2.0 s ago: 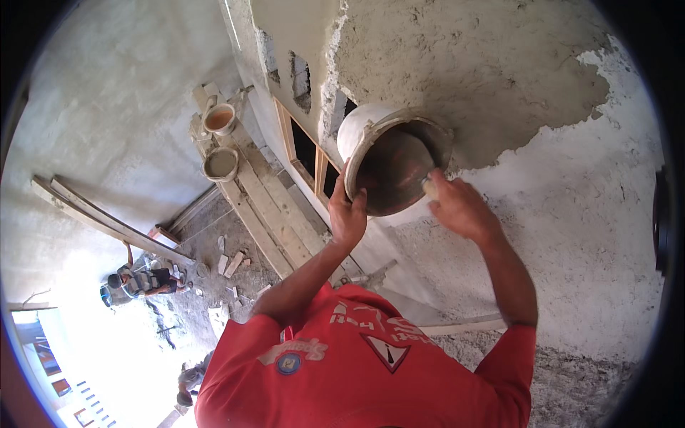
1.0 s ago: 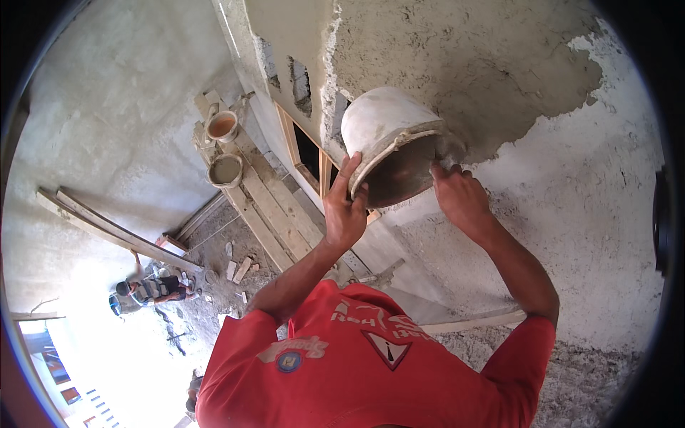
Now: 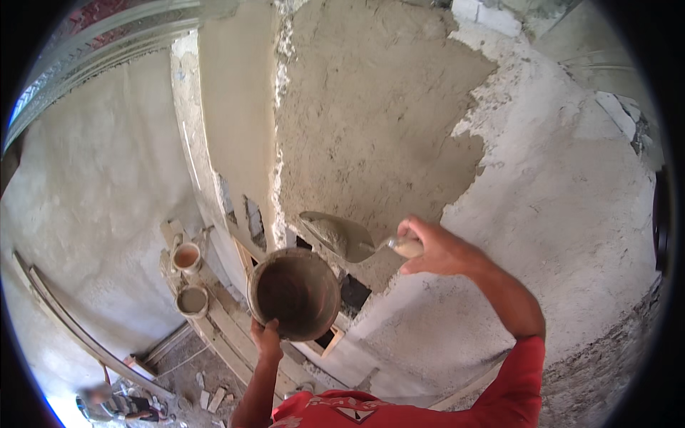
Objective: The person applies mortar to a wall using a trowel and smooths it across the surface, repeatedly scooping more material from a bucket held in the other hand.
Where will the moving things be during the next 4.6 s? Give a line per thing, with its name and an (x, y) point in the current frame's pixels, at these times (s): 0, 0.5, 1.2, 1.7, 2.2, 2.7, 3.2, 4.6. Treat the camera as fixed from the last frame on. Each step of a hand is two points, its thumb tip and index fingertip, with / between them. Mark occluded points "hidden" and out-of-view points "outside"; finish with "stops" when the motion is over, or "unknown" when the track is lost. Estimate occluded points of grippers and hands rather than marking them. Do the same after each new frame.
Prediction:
steel trowel with wooden handle: (359, 243) (410, 148) (458, 237) (368, 313) (340, 353) (321, 339) (331, 358) (293, 335)
mortar-stained plastic bucket: (294, 294) (290, 315) (290, 315) (278, 345) (229, 374) (175, 409) (208, 416) (208, 416)
left hand: (274, 320)/(267, 309) (272, 339)/(264, 327) (280, 345)/(284, 341) (281, 368)/(284, 368) (235, 387)/(238, 388) (197, 401)/(197, 415) (249, 411)/(244, 412) (201, 336)/(195, 342)
right hand: (404, 267)/(403, 236) (516, 176)/(488, 118) (487, 257)/(483, 236) (398, 324)/(392, 313) (360, 351)/(359, 346) (327, 341)/(326, 336) (346, 358)/(348, 355) (302, 340)/(306, 342)

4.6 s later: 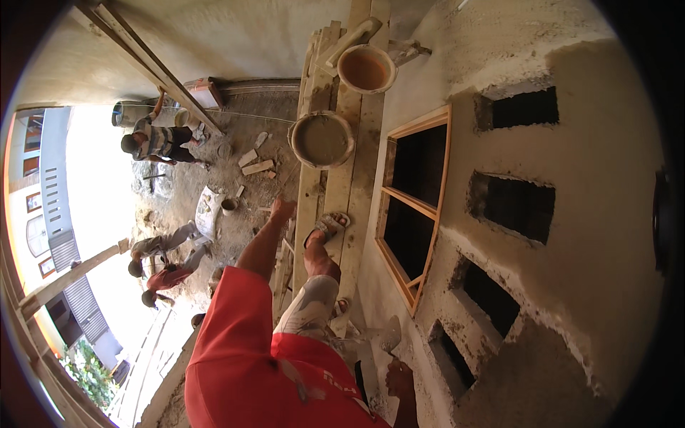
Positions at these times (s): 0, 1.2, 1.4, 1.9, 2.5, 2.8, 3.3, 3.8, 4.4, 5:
steel trowel with wooden handle: (391, 340) (372, 378) (356, 380) (332, 393) hidden hidden hidden hidden hidden (362, 343)
plastic bucket of mortar: (322, 140) (329, 165) (348, 210) (385, 289) (392, 344) (384, 338) (374, 315) (357, 317) (335, 283) (333, 284)
left hand: (297, 203)/(284, 193) (316, 172)/(326, 158) (344, 188)/(341, 194) (390, 280)/(386, 280) (398, 340)/(398, 335) (381, 339)/(390, 337) (362, 332)/(374, 320) (353, 327)/(360, 318) (337, 304)/(342, 294) (319, 307)/(313, 301)
right hand: (390, 366)/(390, 367) (360, 393)/(356, 395) (342, 393)/(338, 395) (328, 395)/(323, 398) (385, 399)/(379, 400) (385, 394)/(380, 395) (367, 400)/(363, 401) (361, 419)/(359, 421) outside (370, 363)/(376, 358)

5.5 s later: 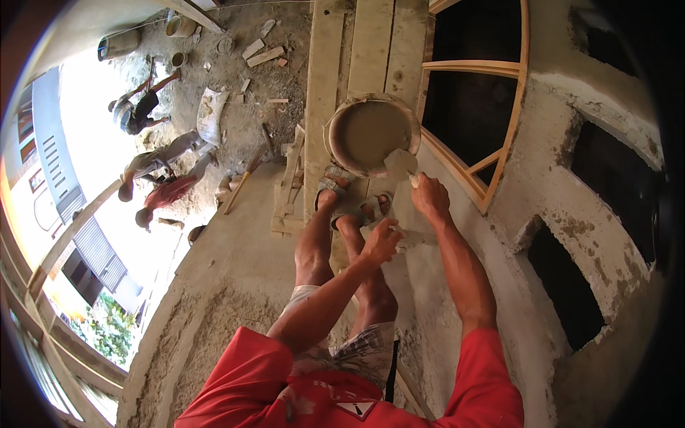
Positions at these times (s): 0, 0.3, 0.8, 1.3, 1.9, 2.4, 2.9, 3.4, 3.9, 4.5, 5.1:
steel trowel with wooden handle: (404, 168) (389, 161) (401, 156) hidden hidden hidden (425, 211) (386, 144) (395, 147) hidden hidden
left hand: (402, 237)/(398, 226) (402, 237)/(398, 227) (390, 226)/(389, 218) (368, 182)/(368, 175) (315, 165)/(317, 161) (324, 208)/(320, 191) (387, 275)/(389, 269) (380, 276)/(382, 267) (382, 268)/(385, 260) (379, 199)/(381, 186) (342, 206)/(344, 197)
right hand: (417, 188)/(421, 184) (393, 178)/(399, 170) (412, 195)/(419, 187) unknown

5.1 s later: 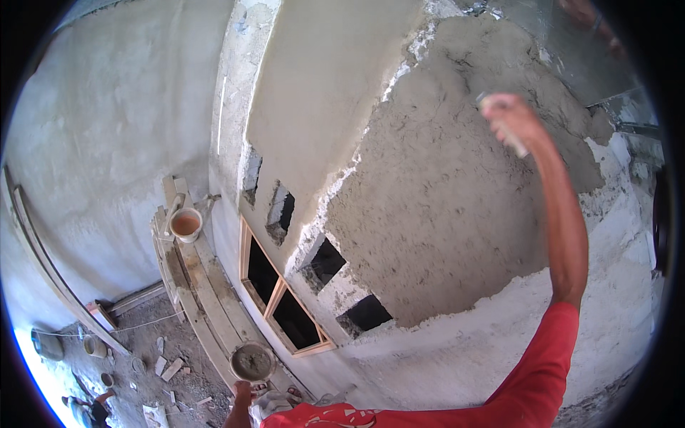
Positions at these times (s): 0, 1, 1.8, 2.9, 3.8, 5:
steel trowel with wooden handle: (471, 96) (457, 107) (485, 47) (283, 358) (256, 365) (316, 213)
left hand: (247, 381)/(247, 381) (232, 395)/(233, 393) (226, 390)/(226, 390) (274, 395)/(277, 396) (292, 394)/(293, 393) (265, 366)/(264, 361)
right hand: (487, 113)/(486, 106) (484, 120)/(486, 110) (499, 97)/(480, 67) (303, 361)/(300, 355) (264, 368)/(263, 363) (356, 249)/(363, 228)

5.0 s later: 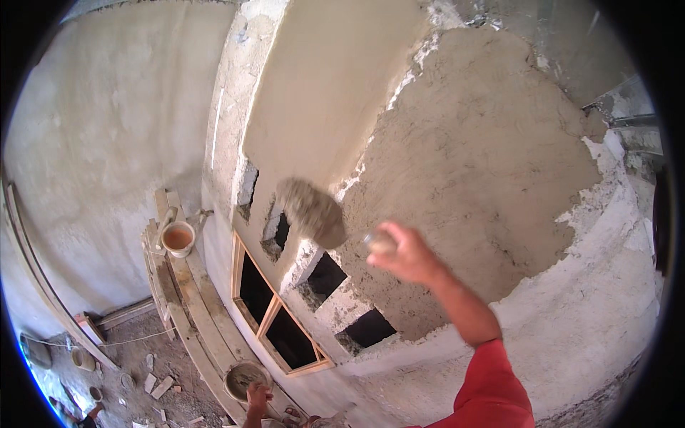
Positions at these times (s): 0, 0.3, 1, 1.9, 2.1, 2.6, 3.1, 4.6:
steel trowel with wooden handle: (326, 221) (456, 77) (443, 113) (461, 65) (476, 48) (509, 34) (430, 149) (260, 383)
left hand: (264, 387)/(263, 382) (244, 386)/(242, 382) (247, 402)/(247, 400) (231, 410)/(230, 408) (231, 404)/(230, 402) (223, 407)/(223, 406) (224, 418)/(221, 415) (295, 421)/(296, 420)
right hand: (369, 259)/(375, 237) (502, 138)/(475, 115) (462, 126)/(462, 113) (482, 72)/(487, 65) (504, 62)/(508, 52) (507, 78)/(494, 61) (423, 170)/(422, 165) (277, 391)/(275, 385)

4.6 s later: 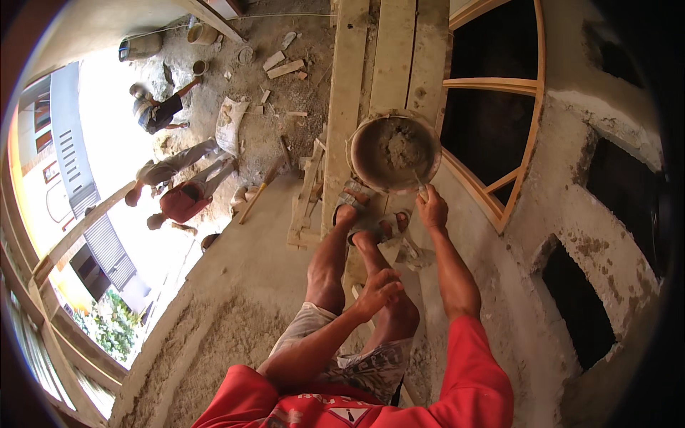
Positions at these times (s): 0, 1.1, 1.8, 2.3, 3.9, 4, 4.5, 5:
steel trowel with wooden handle: (410, 163) hidden hidden (512, 289) (484, 232) (643, 315) hidden hidden
left hand: (397, 284)/(400, 275) (406, 208)/(411, 192) (390, 208)/(394, 195) (396, 286)/(401, 275) (386, 275)/(391, 267) (417, 256)/(421, 241) (415, 218)/(419, 203) (399, 210)/(401, 198)

